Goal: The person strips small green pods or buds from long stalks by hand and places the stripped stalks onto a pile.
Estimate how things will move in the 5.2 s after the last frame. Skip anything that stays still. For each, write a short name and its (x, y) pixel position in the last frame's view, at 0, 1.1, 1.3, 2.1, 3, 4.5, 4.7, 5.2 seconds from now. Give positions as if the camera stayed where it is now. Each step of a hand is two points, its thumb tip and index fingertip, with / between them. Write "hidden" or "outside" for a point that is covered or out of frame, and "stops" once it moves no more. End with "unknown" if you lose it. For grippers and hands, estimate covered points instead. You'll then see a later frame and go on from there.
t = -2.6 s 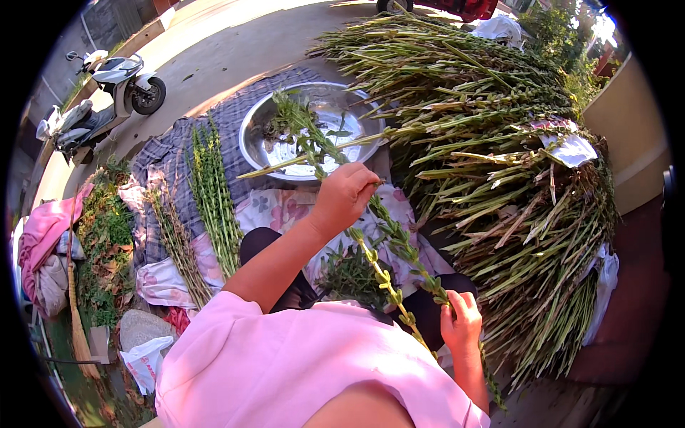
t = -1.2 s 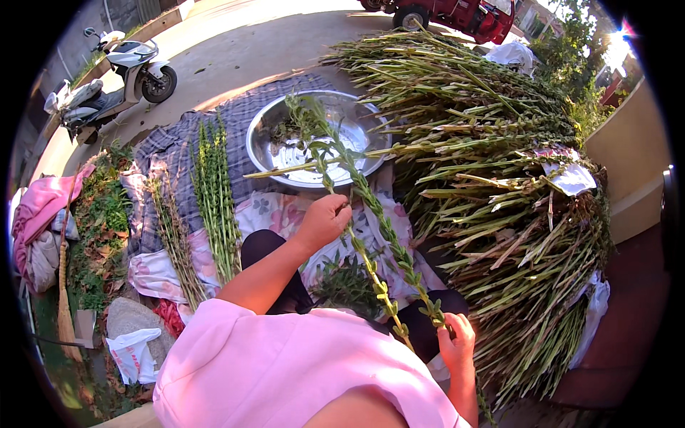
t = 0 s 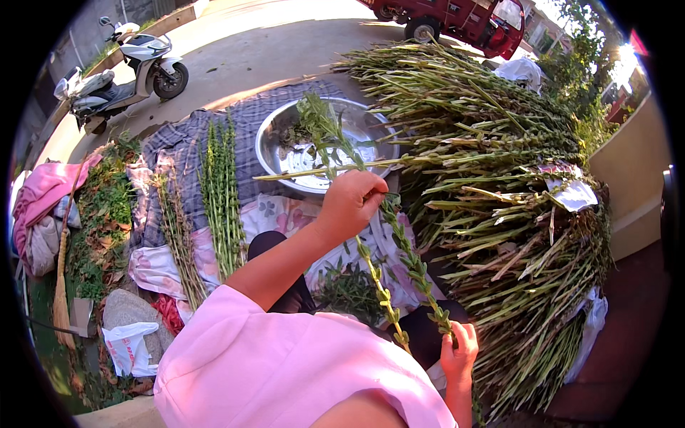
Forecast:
thick stalk with dense green pods: (410, 260) (419, 248) (418, 248) (406, 239) (426, 247) (437, 248) (438, 245) (421, 250)
left hand: (381, 199)/(383, 194) (332, 147)/(342, 139) (335, 147)/(342, 140) (335, 137)/(335, 141) (375, 149)/(375, 123) (388, 139)/(389, 128) (394, 163)/(395, 162) (372, 118)/(373, 114)
right hand: (450, 336)/(452, 323) (457, 342)/(460, 331) (457, 341)/(459, 329) (448, 338)/(448, 330) (457, 351)/(460, 340) (450, 352)/(446, 343) (451, 351)/(447, 342) (447, 351)/(445, 348)

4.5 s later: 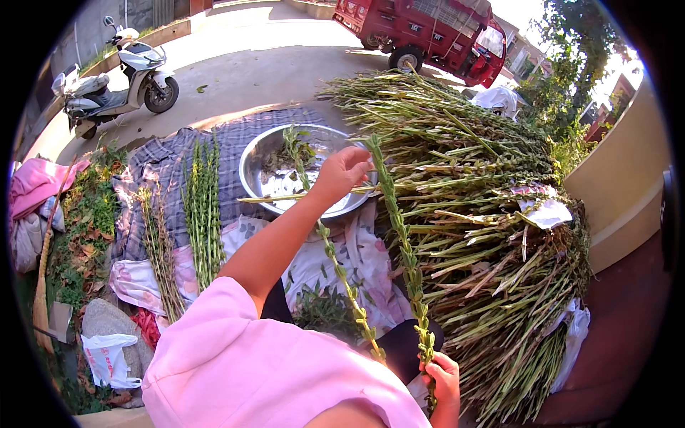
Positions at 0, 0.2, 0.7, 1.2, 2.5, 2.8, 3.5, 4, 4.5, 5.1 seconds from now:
thick stalk with dense green pods: (411, 267) (413, 265) (395, 268) (390, 272) (401, 276) (401, 279) (405, 277) (408, 271) (406, 279) (413, 264)
left hand: (366, 165)/(367, 155) (371, 187)/(372, 186) (352, 146)/(354, 141) (336, 161)/(339, 159) (359, 175)/(360, 167) (360, 179)/(360, 175) (365, 204)/(365, 200) (373, 238)/(372, 228) (377, 224)/(385, 222) (382, 222)/(384, 215)
right hand: (428, 365)/(424, 357) (428, 365)/(424, 356) (425, 365)/(423, 362) (424, 366)/(423, 358) (433, 366)/(433, 355) (435, 367)/(434, 356) (442, 357)/(441, 346) (442, 353)/(444, 341) (439, 353)/(440, 342) (437, 347)/(437, 338)

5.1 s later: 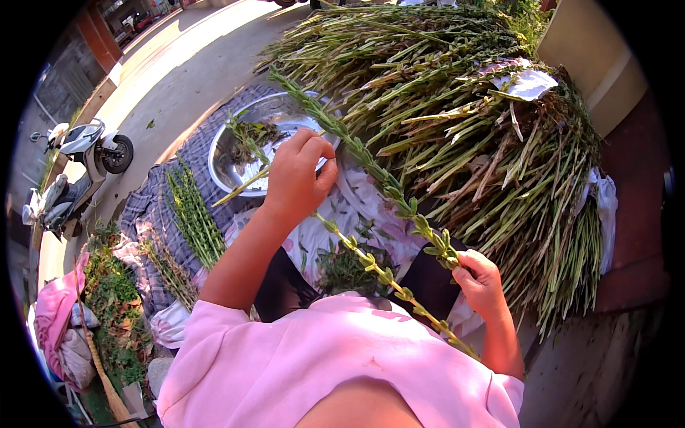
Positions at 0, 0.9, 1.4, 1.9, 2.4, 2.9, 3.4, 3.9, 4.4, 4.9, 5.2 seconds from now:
thick stalk with dense green pods: (394, 190) (400, 180) (394, 181) (383, 178) (379, 176) (368, 189) (381, 194) (465, 141) outside hidden outside
left hand: (330, 164)/(328, 155) (370, 157)/(370, 145) (363, 153)/(353, 150) (358, 148)/(348, 154) (318, 127)/(311, 125) (297, 113)/(292, 115) (299, 126)/(296, 124) (349, 198)/(345, 193) (391, 247)/(399, 199) (310, 199)/(295, 146) (288, 168)/(282, 144)
right hand: (456, 272)/(453, 261) (455, 273)/(447, 265) (445, 275)/(438, 266) (436, 270)/(431, 259) (443, 277)/(439, 262) (442, 282)/(440, 266) (457, 280)/(454, 264) (523, 213)/(520, 195) unknown

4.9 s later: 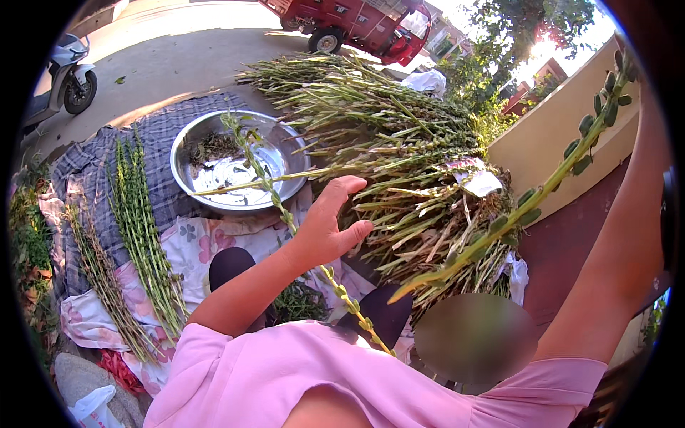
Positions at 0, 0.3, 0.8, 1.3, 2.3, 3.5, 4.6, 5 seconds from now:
thick stalk with dense green pods: (619, 83) (487, 26) (389, 212) (414, 220) (444, 230) (520, 179) (336, 122) (243, 127)
left hand: (370, 226)/(361, 182) (342, 195)/(341, 174) (247, 155)/(248, 131) (267, 142)/(272, 128) (329, 165)/(335, 159) (393, 286)/(398, 270) (277, 255)/(284, 259) (294, 272)/(293, 267)

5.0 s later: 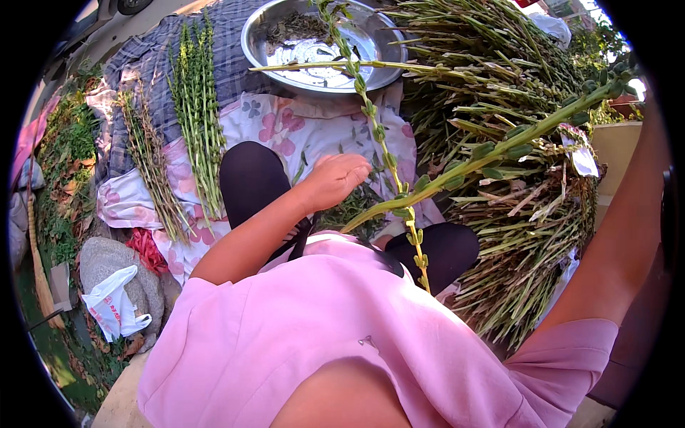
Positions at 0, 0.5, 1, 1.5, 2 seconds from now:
thick stalk with dense green pods: outside outside (187, 99) (193, 87) (194, 59)
slender yellow-green pod stalk with leafy tip: (381, 137) (381, 137) (381, 137) (365, 90) (410, 72)
left hand: (366, 177)/(367, 170) (230, 180)/(230, 174) (205, 166)/(203, 170) (209, 149)/(203, 145) (320, 30)/(317, 6)

